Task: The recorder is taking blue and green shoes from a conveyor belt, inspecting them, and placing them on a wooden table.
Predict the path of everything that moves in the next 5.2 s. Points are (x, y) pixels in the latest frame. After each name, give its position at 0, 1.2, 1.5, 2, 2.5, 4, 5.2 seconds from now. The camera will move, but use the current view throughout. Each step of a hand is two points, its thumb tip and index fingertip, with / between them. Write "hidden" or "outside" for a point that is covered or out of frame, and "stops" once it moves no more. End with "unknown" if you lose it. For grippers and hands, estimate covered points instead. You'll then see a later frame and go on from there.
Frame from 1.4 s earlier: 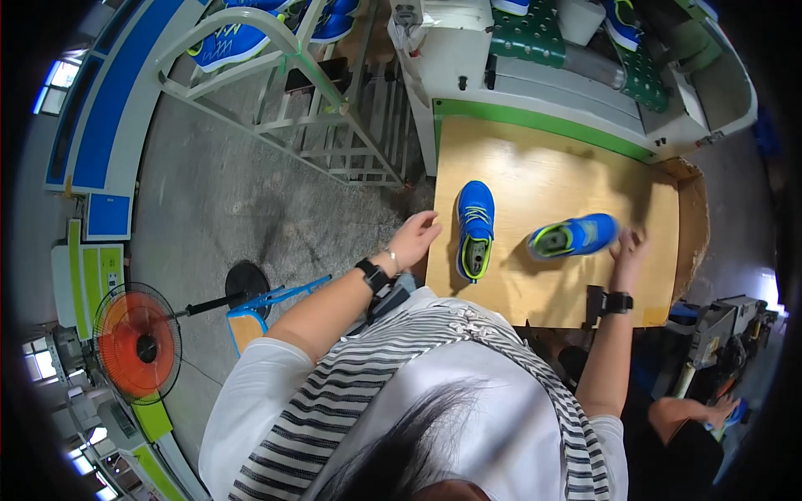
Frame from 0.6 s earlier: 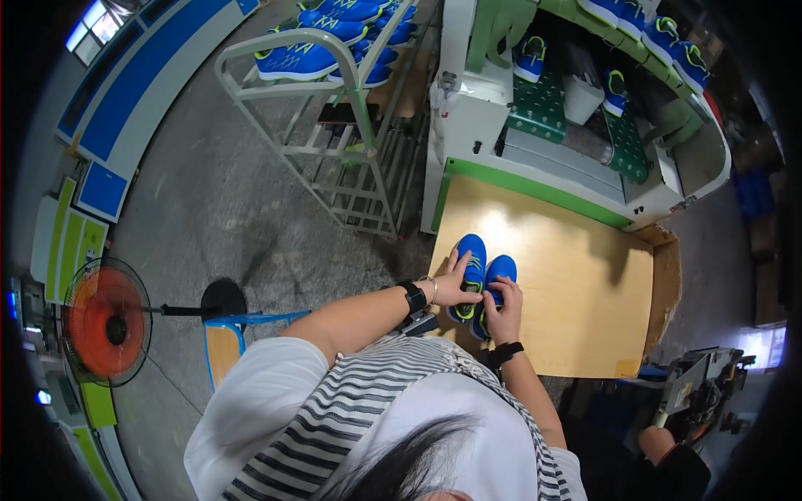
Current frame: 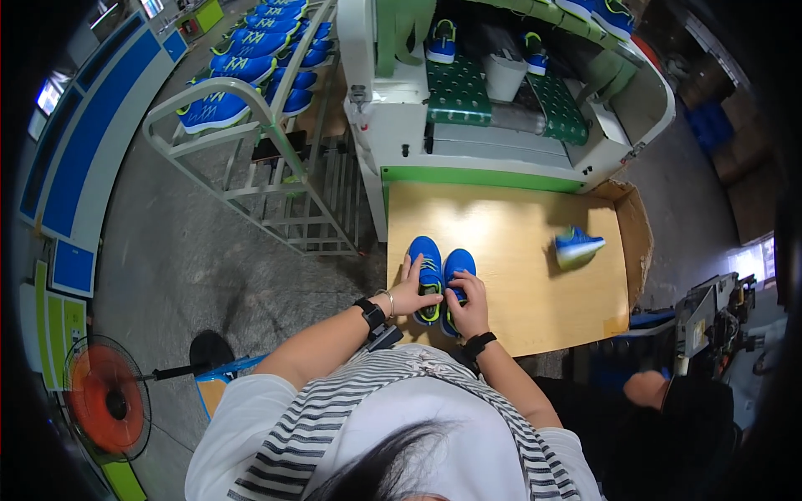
blue and green sneaker: (578, 248) (519, 299) (517, 305) (489, 304) (491, 301) (496, 301) (494, 319)
blue and green sneaker: hidden hidden hidden hidden hidden (524, 216) (446, 214)
left hand: (441, 302)/(417, 254) (438, 302)/(413, 255) (436, 298)/(411, 253) (432, 307)/(412, 260) (432, 308)/(413, 262) (528, 203)/(526, 200) (437, 214)/(460, 190)
right hand: (449, 292)/(454, 286) (551, 304)/(551, 286) (503, 307)/(532, 296) (482, 321)/(499, 292) (477, 312)/(498, 292) (465, 309)/(493, 313) (416, 372)/(427, 380)

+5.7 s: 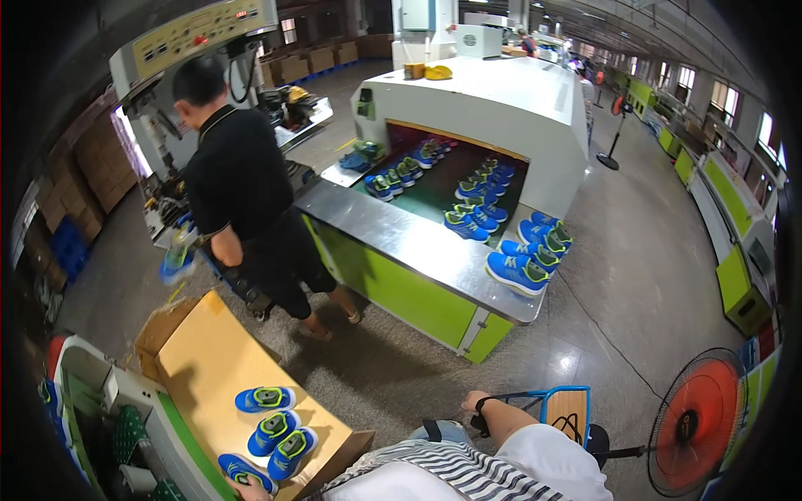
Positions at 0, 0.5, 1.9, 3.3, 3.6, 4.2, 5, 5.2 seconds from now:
blue-framed chair with wooden seat: (561, 416) (569, 399) (432, 400) hidden hidden hidden hidden hidden
left hand: (254, 472)/(229, 473) (304, 465)/(273, 469) (250, 483)/(241, 493) outside (440, 481)/(444, 474) (426, 480)/(418, 474) outside outside
right hand: (462, 407)/(469, 406) (535, 397)/(538, 389) (462, 420)/(464, 417) (259, 359)/(255, 361) (258, 378)/(260, 379) (261, 360)/(265, 359) (248, 380)/(246, 380) (249, 386)/(245, 384)

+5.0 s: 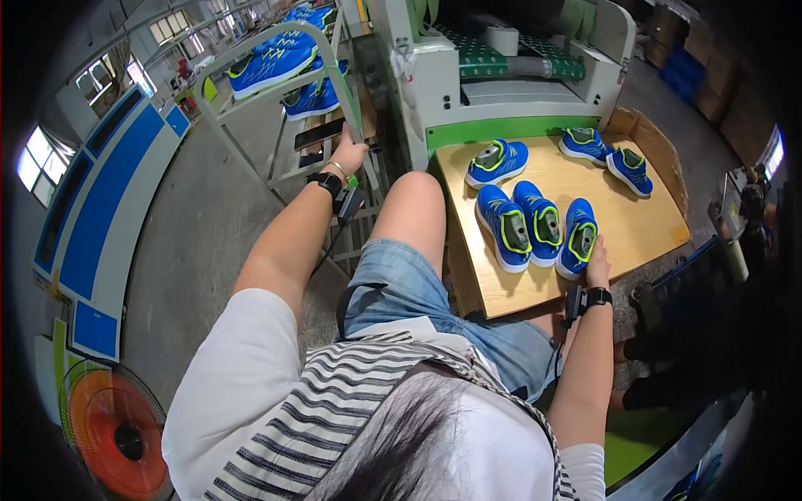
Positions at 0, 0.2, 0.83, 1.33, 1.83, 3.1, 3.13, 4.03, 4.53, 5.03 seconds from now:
blue and green sneaker: (578, 237) (576, 236) (578, 239) (578, 235) (578, 228) (583, 213) (583, 213) (583, 213) (583, 214) (598, 213)
blue and green sneaker: (584, 145) (584, 145) (584, 145) (584, 145) (584, 145) (555, 72) (543, 57) (481, 8) stops
blue and green sneaker: (629, 172) (629, 172) (629, 172) (629, 172) (629, 172) (617, 89) (610, 72) (539, 24) stops
blue and green sneaker: hidden hidden hidden (638, 151) (638, 151) hidden hidden (598, 147) (527, 54) (499, 47)
left hand: (362, 146)/(351, 119) (369, 139)/(361, 116) (432, 121)/(388, 112) (425, 123)/(392, 113) (468, 146)/(441, 104) (553, 91)/(543, 84) (543, 79)/(530, 67) (511, 139)/(508, 121) (506, 67)/(544, 87) (488, 57)/(507, 67)
right hand: (599, 238)/(597, 238) (594, 234)/(595, 234) (594, 242)/(590, 240) (595, 251)/(593, 245) (604, 254)/(596, 256) (626, 118)/(647, 113) (618, 100)/(638, 94) (612, 173)/(624, 169) (590, 233)/(611, 215) (605, 248)/(626, 246)

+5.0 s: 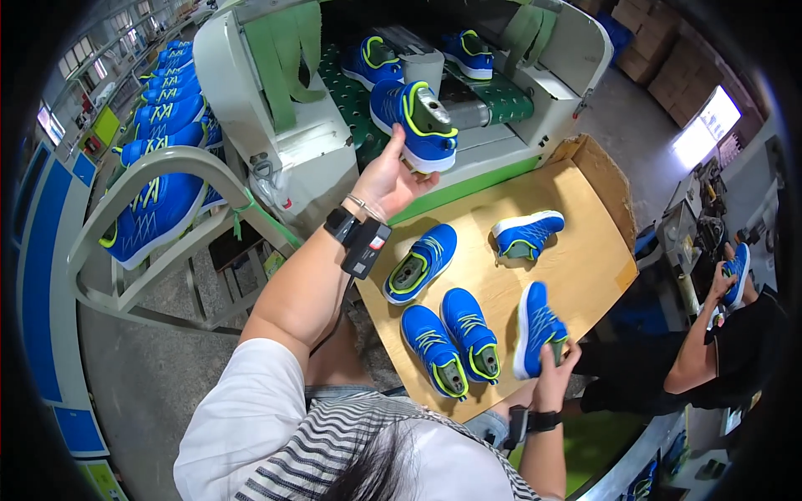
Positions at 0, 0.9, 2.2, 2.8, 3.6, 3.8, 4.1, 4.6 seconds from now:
blue and green sneaker: (471, 333) (471, 333) (470, 334) (545, 119) (521, 90) (466, 50) stops
blue and green sneaker: (539, 329) (453, 56) (453, 56) (453, 56) (453, 56) (453, 56) hidden hidden
blue and green sneaker: (414, 123) (357, 77) (357, 77) (357, 77) (357, 77) (357, 77) hidden hidden
blue and green sneaker: (526, 235) (534, 246) (417, 162) (404, 137) (391, 117) (386, 126) stops
blue and green sneaker: hidden hidden (478, 234) (478, 234) (478, 234) (478, 234) (496, 256) (493, 308)
left hand: (395, 126)/(423, 133) (387, 182)/(410, 177) (395, 154)/(449, 168) (407, 164)/(434, 156) (411, 154)/(430, 171) (404, 165)/(423, 169) (405, 227)/(416, 223) (424, 270)/(432, 265)
right hand: (545, 346)/(568, 334) (504, 241)/(517, 237) (474, 366)/(498, 335) (562, 133)/(575, 117) (533, 89)/(562, 91) (476, 207)/(488, 167) (497, 290)/(508, 246) (444, 379)/(463, 338)

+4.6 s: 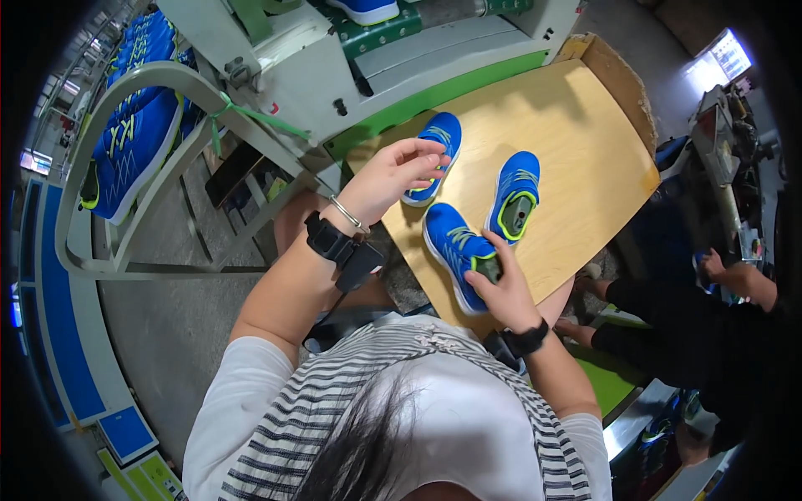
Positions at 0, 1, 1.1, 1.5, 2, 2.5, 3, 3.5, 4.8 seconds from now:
blue and green sneaker: (460, 254) (432, 55) (379, 13) (374, 9) outside outside stops
blue and green sneaker: (432, 157) (432, 157) (432, 157) (432, 157) (432, 157) (432, 157) (444, 203) (449, 200) (444, 208)
blue and green sneaker: (515, 197) (575, 229) (576, 227) (593, 98) outside outside stops
blue and green sneaker: hidden (486, 98) (486, 98) (486, 98) (486, 98) (521, 125) (486, 213) stops
blue and green sneaker: hidden hidden hidden hidden hidden hidden (571, 107) (560, 111) (524, 228)
left hand: (433, 154)/(442, 152) (450, 81)/(399, 20) (425, 44)/outside (430, 27)/outside (418, 10)/outside (443, 124)/(410, 61) (455, 247)/(429, 188) (484, 226)/(481, 175) (492, 229)/(493, 197)
right hand: (468, 281)/(485, 232) (553, 249)/(596, 232) (554, 250)/(597, 234) (595, 140)/(626, 126) (520, 0)/outside (509, 151)/(547, 122) (469, 256)/(513, 213) (570, 133)/(597, 113) (503, 217)/(520, 202)

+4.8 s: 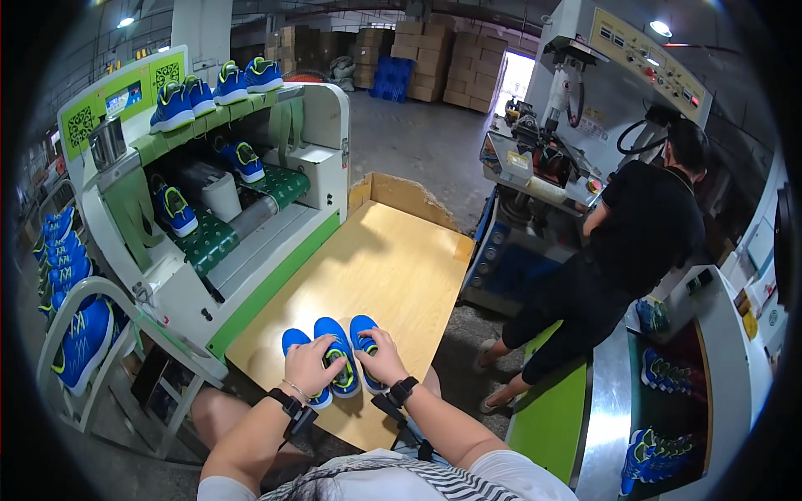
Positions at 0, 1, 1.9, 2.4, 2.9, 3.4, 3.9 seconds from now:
blue and green sneaker: (368, 351) (370, 352) (347, 343) stops
blue and green sneaker: hidden hidden (360, 226) (357, 229) (378, 271) (391, 341) (391, 340)
left hand: (344, 363)/(334, 342) (340, 360)/(336, 342) (339, 343)/(341, 336) (340, 342)/(342, 335) (342, 353)/(347, 342) (336, 349)/(342, 338) (334, 349)/(338, 337)
right hand: (356, 353)/(362, 336) (358, 350)/(364, 333) (368, 290)/(369, 278) (357, 239)/(369, 229) (394, 273)/(387, 263) (412, 354)/(403, 335) (412, 351)/(406, 337)

